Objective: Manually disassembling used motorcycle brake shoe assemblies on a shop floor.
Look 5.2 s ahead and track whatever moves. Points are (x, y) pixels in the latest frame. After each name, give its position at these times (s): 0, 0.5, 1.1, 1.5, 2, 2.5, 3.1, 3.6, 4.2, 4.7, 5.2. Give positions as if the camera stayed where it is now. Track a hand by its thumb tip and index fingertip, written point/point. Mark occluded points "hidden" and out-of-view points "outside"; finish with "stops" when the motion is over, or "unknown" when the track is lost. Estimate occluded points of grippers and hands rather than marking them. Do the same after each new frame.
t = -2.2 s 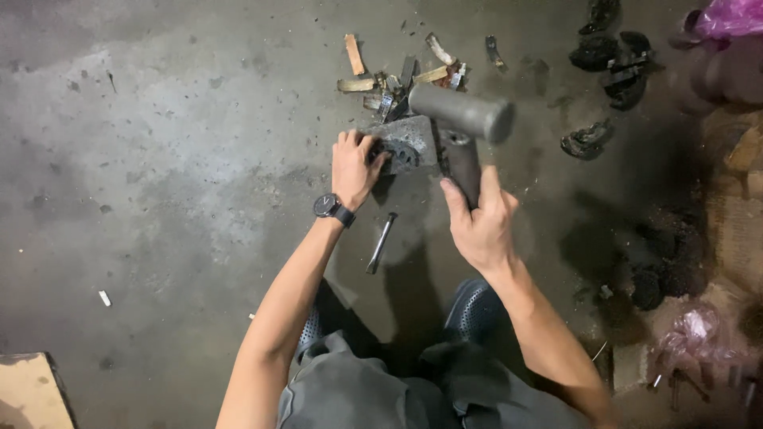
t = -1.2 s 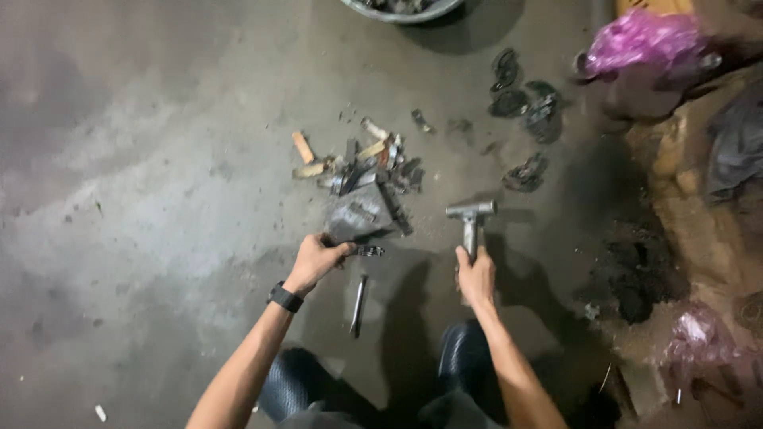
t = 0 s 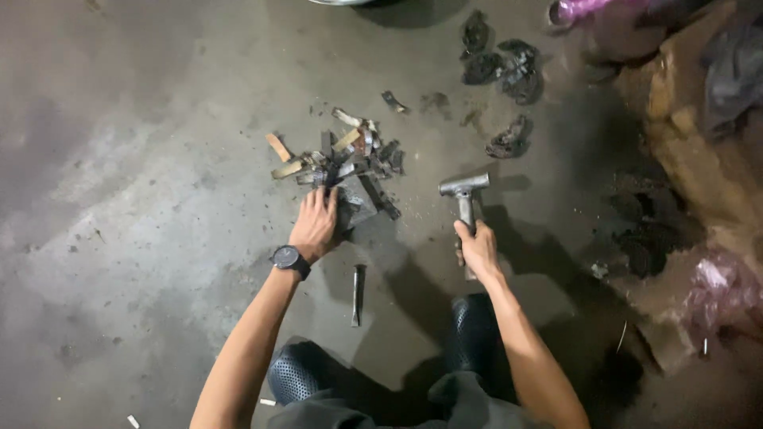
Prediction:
steel T-shaped hammer: (466, 209) (468, 218) (461, 229) (436, 239) (355, 247) (368, 224) (348, 235) (337, 227) (338, 216) (358, 233) (367, 240)
dark curved brake shoe: (504, 141) (504, 141) (502, 138) (489, 136) (274, 186) (307, 229) (312, 238) (310, 237) (316, 236) (309, 236) (307, 238)
left hand: (337, 237)/(331, 187) (420, 172)/(422, 156) (501, 176)/(526, 158) (499, 160)/(504, 144) (285, 195)/(283, 181) (308, 252)/(291, 235) (323, 251)/(313, 245) (319, 252)/(310, 248) (321, 254)/(314, 249) (317, 252)/(307, 252) (316, 253)/(306, 254)
right hand: (455, 225)/(461, 231) (461, 230)/(456, 239) (445, 237)/(438, 248) (425, 244)/(419, 250) (363, 269)/(368, 269) (366, 255)/(375, 253) (354, 253)/(368, 254) (347, 244)/(355, 238) (341, 252)/(351, 249) (352, 261)/(366, 256) (364, 261)/(377, 259)

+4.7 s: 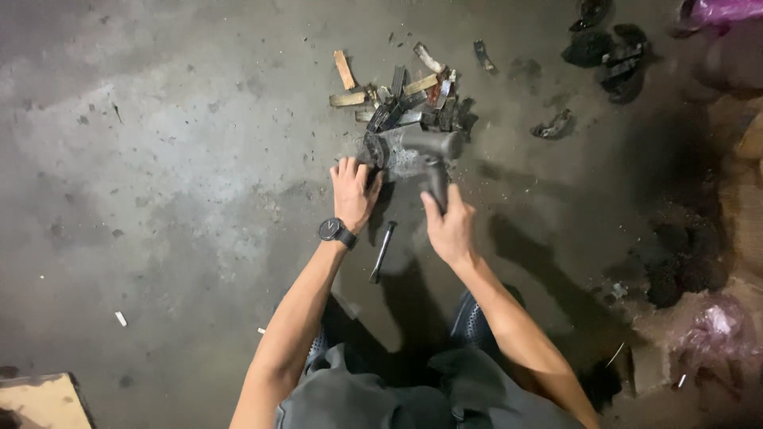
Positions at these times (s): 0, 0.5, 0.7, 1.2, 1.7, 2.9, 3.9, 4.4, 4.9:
steel T-shaped hammer: (435, 169) (433, 178) (470, 164) (450, 173) (513, 172) (507, 172) (522, 198) (519, 199) (538, 192)
steel chisel: (383, 251) (383, 251) (383, 251) (383, 251) (383, 251) (377, 141) (445, 152) (449, 157) (452, 157)
dark curved brake shoe: (374, 155) (371, 156) (371, 156) (368, 156) (383, 172) (423, 160) stops
left hand: (379, 174)/(369, 171) (377, 175)/(367, 173) (377, 174)/(367, 170) (363, 173)/(363, 168) (359, 181)/(373, 186) (384, 155)/(384, 123) (429, 162)/(443, 150) (433, 164)/(444, 150) (426, 161)/(442, 150)
right hand: (425, 197)/(437, 196) (426, 200)/(439, 201) (449, 184)/(452, 191) (442, 193)/(445, 204) (498, 195)/(519, 185) (471, 165)/(479, 154) (502, 208)/(502, 200) (499, 215)/(505, 188) (511, 212)/(536, 178)

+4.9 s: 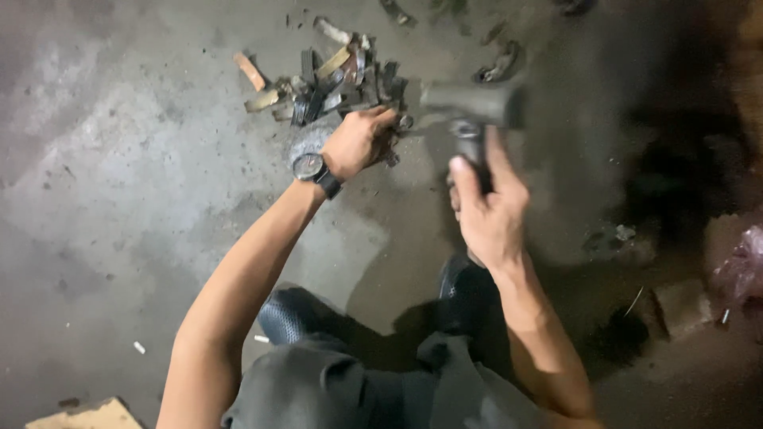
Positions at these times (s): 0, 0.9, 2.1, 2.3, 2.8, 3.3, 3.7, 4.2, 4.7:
steel T-shaped hammer: (471, 141) (464, 159) (453, 162) (453, 162) (453, 162) (452, 154) (460, 158) (446, 159) (439, 163)
steel chisel: (397, 125) (382, 196) (358, 235) (358, 235) (371, 218) (332, 114) (367, 115) (371, 117) (373, 121)
dark curved brake shoe: (366, 137) (366, 137) (349, 172) (377, 182) (362, 133) (363, 144) stops
left hand: (381, 136)/(394, 119) (375, 203)/(375, 195) (342, 181)/(340, 168) (366, 206)/(373, 186) (370, 228)/(371, 217) (345, 120)/(347, 108) (358, 132)/(361, 120) (363, 136)/(366, 121) (367, 134)/(373, 119)
right hand: (457, 169)/(479, 123) (455, 179)/(474, 145) (439, 174)/(443, 170) (398, 169)/(392, 171) (370, 133)/(373, 121) (444, 159)/(481, 138) (457, 170)/(465, 154) (435, 176)/(457, 139) (428, 181)/(449, 142)

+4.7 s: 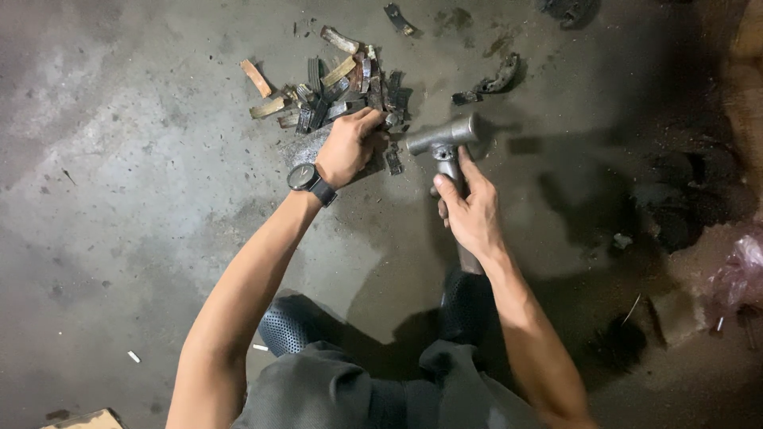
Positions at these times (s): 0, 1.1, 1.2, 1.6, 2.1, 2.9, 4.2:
steel T-shaped hammer: (448, 164) (467, 130) (466, 142) (476, 154) stops
steel chisel: (385, 123) (366, 108) (365, 125) (340, 173) (305, 158) (333, 122) (374, 108)
dark curved brake shoe: (370, 146) (370, 146) (370, 146) (370, 146) (358, 134) (363, 150) (363, 150)
left hand: (376, 136)/(383, 120) (369, 120)/(371, 112) (373, 136)/(369, 127) (354, 177)/(347, 171) (318, 162)/(311, 161) (346, 127)/(346, 121) (372, 122)/(363, 116)
right hand: (438, 182)/(458, 144) (457, 148)/(478, 111) (457, 161)/(480, 121) (424, 149)/(433, 130) (363, 149)/(368, 126) (398, 159)/(391, 142) (462, 172)/(482, 157)

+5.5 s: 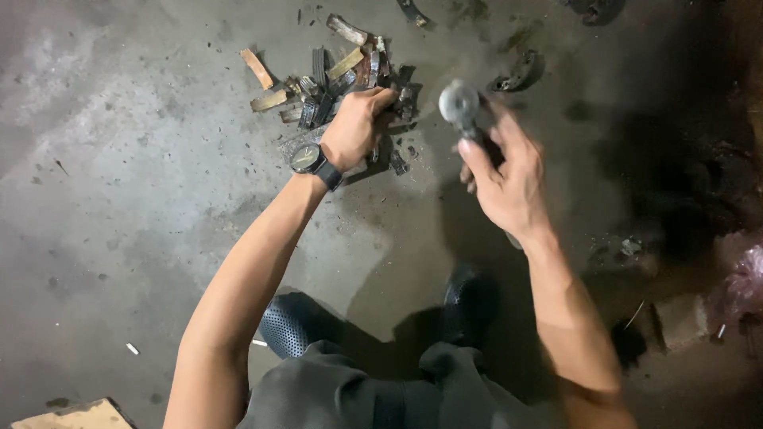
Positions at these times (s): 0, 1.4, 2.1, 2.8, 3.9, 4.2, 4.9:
steel T-shaped hammer: (475, 131) (487, 155) (487, 150) (471, 158) (478, 150) (492, 128) (333, 145)
steel chisel: (389, 98) (382, 185) (348, 220) stops
dark curved brake shoe: (369, 143) (369, 143) (361, 169) (382, 30) hidden hidden hidden
dark curved brake shoe: (520, 73) (520, 73) (520, 73) (520, 73) (322, 125) (310, 156) (300, 162)
left hand: (373, 124)/(395, 93) (381, 163)/(373, 158) (364, 175)/(367, 165) (408, 16)/(402, 30) (310, 137)/(317, 124) (309, 160)/(310, 139) (306, 163)/(291, 154)
right hand: (468, 140)/(478, 91) (471, 164)/(493, 155) (476, 160)/(498, 148) (472, 169)/(492, 158) (469, 157)/(495, 142) (478, 148)/(500, 142) (319, 167)/(333, 165)

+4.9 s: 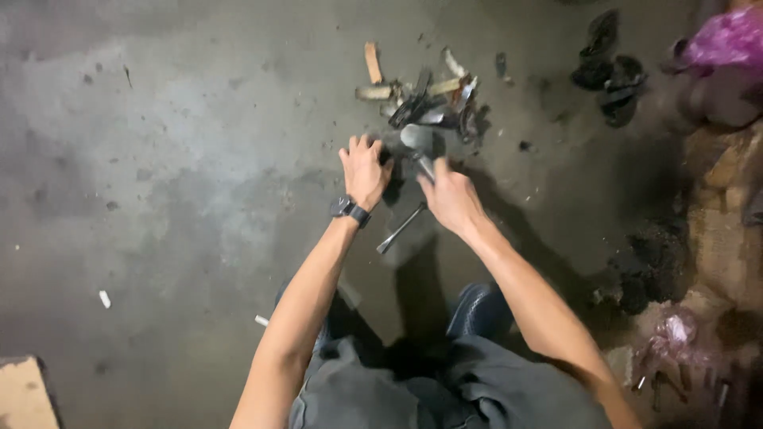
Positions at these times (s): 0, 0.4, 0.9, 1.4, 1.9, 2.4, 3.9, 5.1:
steel T-shaped hammer: (424, 157) (451, 164) (449, 159) (443, 157) (446, 141) (468, 153) (548, 202) (498, 148)
dark curved brake shoe: (391, 161) (407, 156) (406, 156) (404, 155) (403, 155) (402, 158) hidden hidden
dark curved brake shoe: (591, 74) (591, 74) (591, 74) (591, 74) (591, 74) (591, 74) (587, 72) (393, 154)
dark brake lining strip: hidden hidden hidden hidden hidden (409, 141) (409, 141) (410, 99)
left hand: (391, 164)/(381, 151) (395, 161)/(383, 150) (394, 161)/(383, 150) (394, 159)/(380, 148) (393, 160)/(380, 149) (393, 165)/(381, 158) (571, 92)/(586, 73) (392, 144)/(386, 145)
right hand: (424, 172)/(434, 174) (440, 174)/(447, 166) (443, 171)/(451, 170) (442, 170)/(453, 166) (437, 173)/(448, 168) (459, 174)/(463, 176) (541, 202)/(530, 206) (481, 156)/(482, 165)

